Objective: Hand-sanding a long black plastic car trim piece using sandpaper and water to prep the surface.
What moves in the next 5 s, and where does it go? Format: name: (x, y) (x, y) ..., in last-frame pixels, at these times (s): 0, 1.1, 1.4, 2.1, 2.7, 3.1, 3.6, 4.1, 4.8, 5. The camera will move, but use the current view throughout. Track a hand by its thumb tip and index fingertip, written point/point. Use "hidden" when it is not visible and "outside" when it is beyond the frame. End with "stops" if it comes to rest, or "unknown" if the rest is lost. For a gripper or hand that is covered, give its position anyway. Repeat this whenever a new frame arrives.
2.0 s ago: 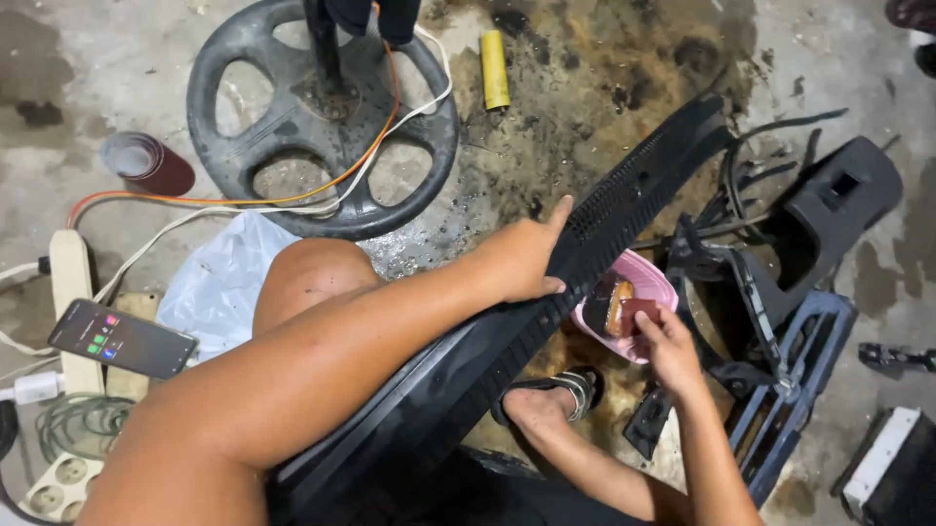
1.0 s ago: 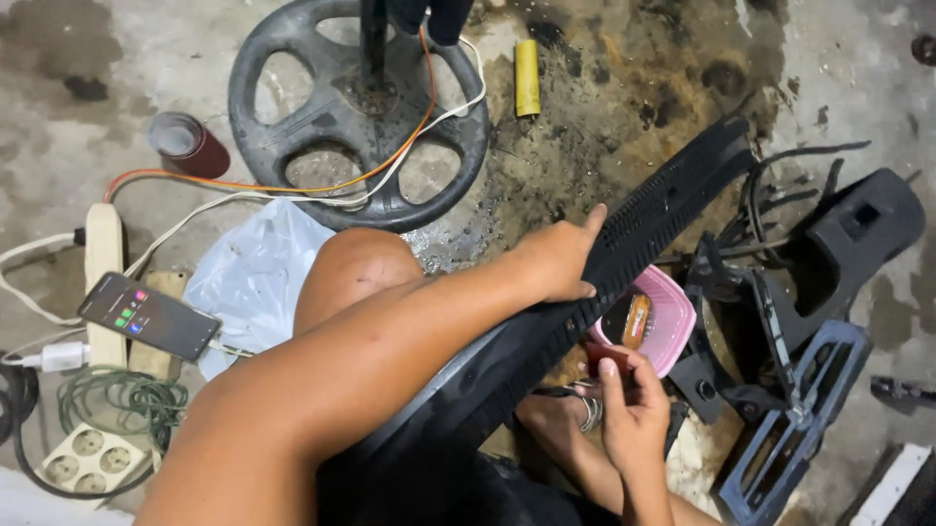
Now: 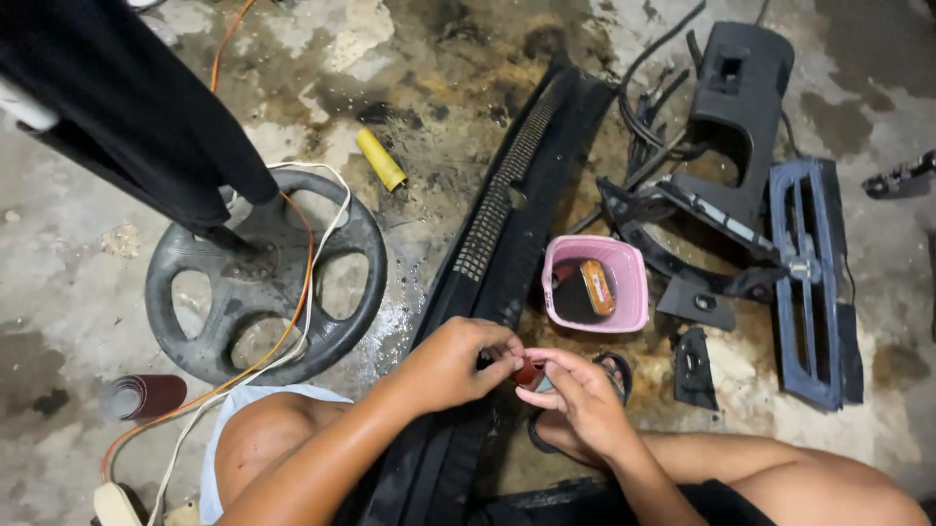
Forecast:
small red-brown sandpaper piece: (531, 374) (516, 381) (514, 377) (514, 372) (514, 374) (514, 380) (527, 364) (520, 356) (509, 324) (496, 334)
left hand: (509, 367)/(515, 359) (503, 362)/(504, 362) (502, 355)/(504, 354) (495, 358)/(502, 349) (495, 359)/(503, 346) (497, 362)/(502, 360) (500, 368)/(500, 359) (508, 362)/(512, 340) (493, 330)/(500, 306) (481, 337)/(493, 317)
right hand: (550, 366)/(526, 355) (540, 388)/(539, 364) (541, 395)/(537, 368) (541, 376)/(546, 384) (541, 381)/(534, 365) (539, 383)/(531, 359) (526, 372)/(532, 362) (524, 327)/(512, 362) (518, 302)/(503, 326) (495, 329)/(485, 329)

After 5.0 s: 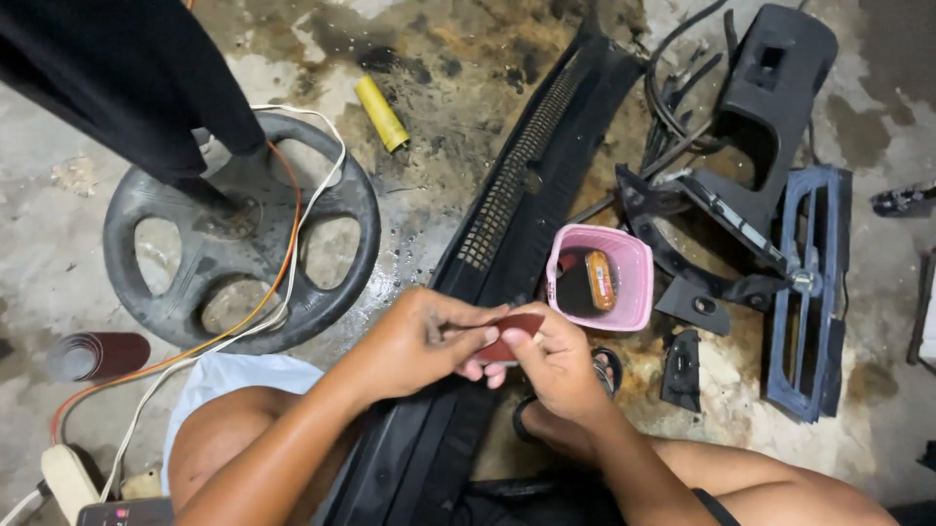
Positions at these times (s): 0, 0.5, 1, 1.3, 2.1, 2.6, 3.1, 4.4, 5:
long black plastic car trim: (477, 288) (470, 299) (469, 301) (461, 305) (443, 323) (456, 304) stops
small red-brown sandpaper piece: (507, 336) (589, 296) (602, 291) (596, 298) (490, 389) (502, 394) (498, 387) (507, 392) (502, 375)
left hand: (490, 339)/(506, 315) (458, 312)/(421, 273) (449, 300)/(425, 280) (459, 319)/(429, 281) (465, 358)/(472, 337) (476, 391)/(482, 388) (474, 382)/(477, 382) (489, 415)/(483, 405) (496, 413)/(507, 367)
right hand: (507, 330)/(495, 327) (581, 298)/(585, 295) (590, 290)/(596, 284) (595, 288)/(593, 293) (496, 399)/(514, 376) (504, 407)/(506, 365) (511, 392)/(517, 393) (518, 395)/(514, 384) (531, 384)/(527, 365)

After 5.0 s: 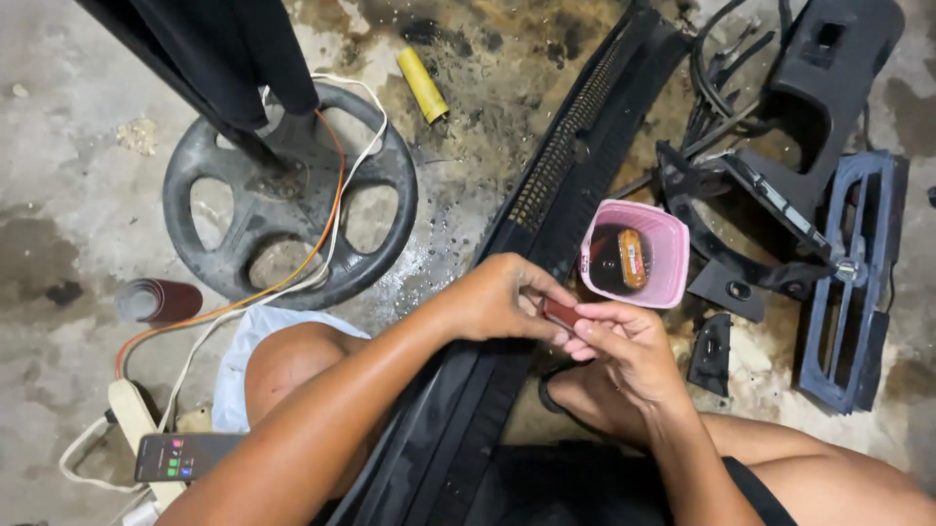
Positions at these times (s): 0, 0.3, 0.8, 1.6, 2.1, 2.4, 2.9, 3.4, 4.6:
small red-brown sandpaper piece: (560, 314) (554, 345) (548, 356) (542, 364) (534, 357) (533, 365) (521, 367) (528, 381) (530, 368)
left hand: (559, 343)/(569, 305) (558, 330)/(561, 321) (515, 251)/(464, 175) (508, 256)/(488, 213) (505, 258)/(496, 222) (507, 256)/(493, 214) (511, 257)/(492, 210) (508, 258)/(485, 209) (509, 256)/(489, 220)
right hand: (586, 327)/(582, 310) (569, 341)/(571, 325) (555, 367)/(543, 345) (514, 365)/(532, 357) (505, 359)/(523, 352) (505, 357)/(525, 357) (499, 357)/(512, 355) (509, 364)/(523, 368) (501, 356)/(513, 354)

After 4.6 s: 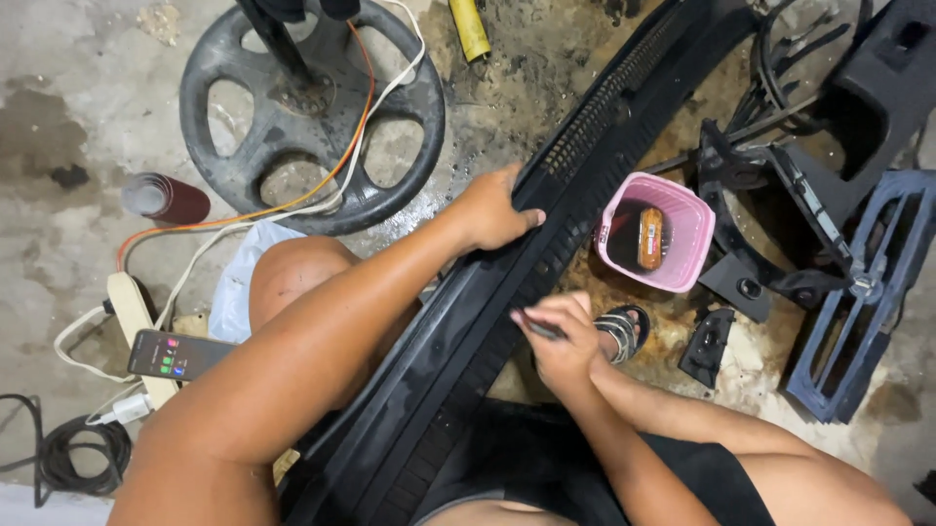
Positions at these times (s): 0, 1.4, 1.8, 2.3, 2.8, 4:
small red-brown sandpaper piece: (541, 327) (548, 345) (537, 343) (532, 337) (527, 328) (596, 295)
left hand: (536, 211)/(519, 172) (530, 218)/(505, 159) (533, 214)/(509, 178) (526, 194)/(507, 174) (534, 196)/(516, 177) (528, 214)/(500, 174)
right hand: (512, 312)/(525, 310) (537, 345)/(542, 337) (509, 338)/(517, 326) (512, 341)/(513, 324) (499, 319)/(507, 311) (591, 291)/(593, 277)

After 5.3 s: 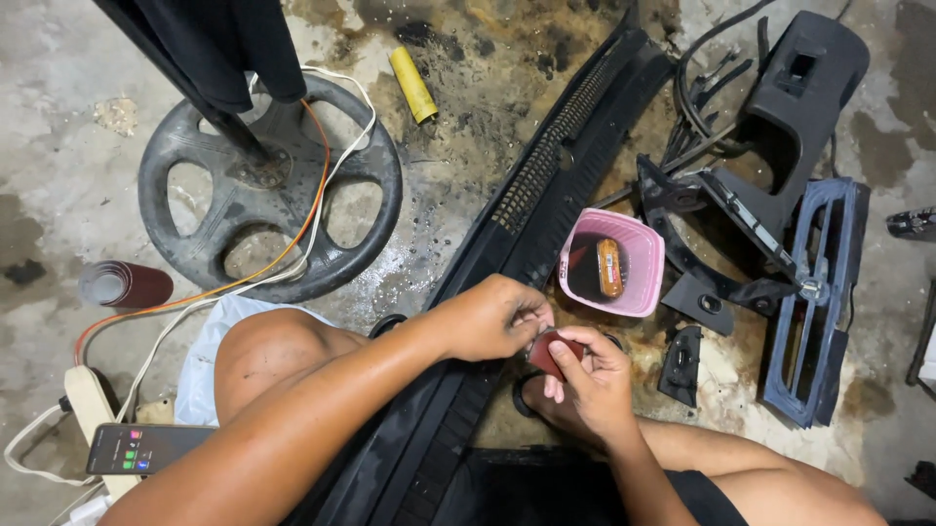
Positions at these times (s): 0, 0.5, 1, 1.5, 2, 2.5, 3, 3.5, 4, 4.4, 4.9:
long black plastic car trim: (502, 257) (502, 257) (502, 257) (502, 257) (502, 270) (496, 273) (509, 271) (512, 272) (507, 279) (498, 278) (495, 276)
small red-brown sandpaper piece: (553, 352) (552, 355) (540, 359) (543, 356) (604, 280) (588, 283) (528, 320) (519, 343) (519, 342) (526, 343) (531, 336)
left hand: (528, 329)/(541, 331) (533, 333)/(544, 334) (536, 335)/(535, 331) (539, 337)/(537, 335) (519, 269)/(522, 224) (490, 261)/(468, 226) (497, 253)/(478, 231) (498, 256)/(481, 231) (494, 259)/(479, 242) (492, 261)/(476, 239) (496, 267)/(477, 245)
right hand: (558, 354)/(557, 335) (555, 351)/(562, 345) (555, 351)/(569, 356) (563, 351)/(565, 329) (616, 289)/(611, 275) (591, 286)/(588, 283) (540, 325)/(544, 312) (513, 340)/(514, 332) (497, 333)/(506, 328) (504, 340)/(515, 335) (511, 329)/(522, 324)

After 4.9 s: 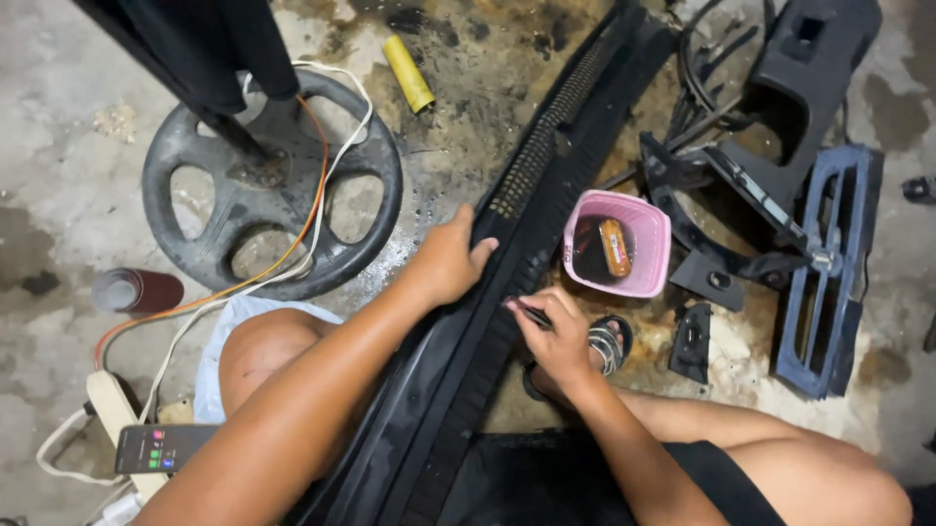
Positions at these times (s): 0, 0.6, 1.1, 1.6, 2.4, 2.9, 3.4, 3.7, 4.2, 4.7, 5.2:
long black plastic car trim: (494, 256) (493, 248) (497, 251) (498, 253) (493, 255) (500, 260) (503, 264) (503, 260) (510, 259) stops
small red-brown sandpaper piece: (531, 313) (517, 334) (501, 320) (506, 321) (503, 326) (601, 270) (593, 269) (604, 265) (594, 265) (554, 287) (577, 285)
left hand: (491, 245)/(471, 225) (490, 242)/(469, 226) (484, 246)/(468, 226) (488, 246)/(472, 229) (483, 252)/(464, 224) (505, 257)/(470, 227) (508, 262)/(474, 226) (504, 260)/(472, 225) (510, 243)/(484, 222) (499, 228)/(486, 222) (494, 233)/(477, 218)
right hand: (510, 307)/(520, 301) (510, 340)/(510, 329) (504, 339)/(498, 317) (510, 336)/(502, 315) (512, 343)/(501, 323) (610, 265)/(614, 256) (587, 272)/(590, 264) (604, 256)/(603, 252) (601, 275)/(584, 254) (552, 297)/(543, 273) (576, 295)/(577, 268)

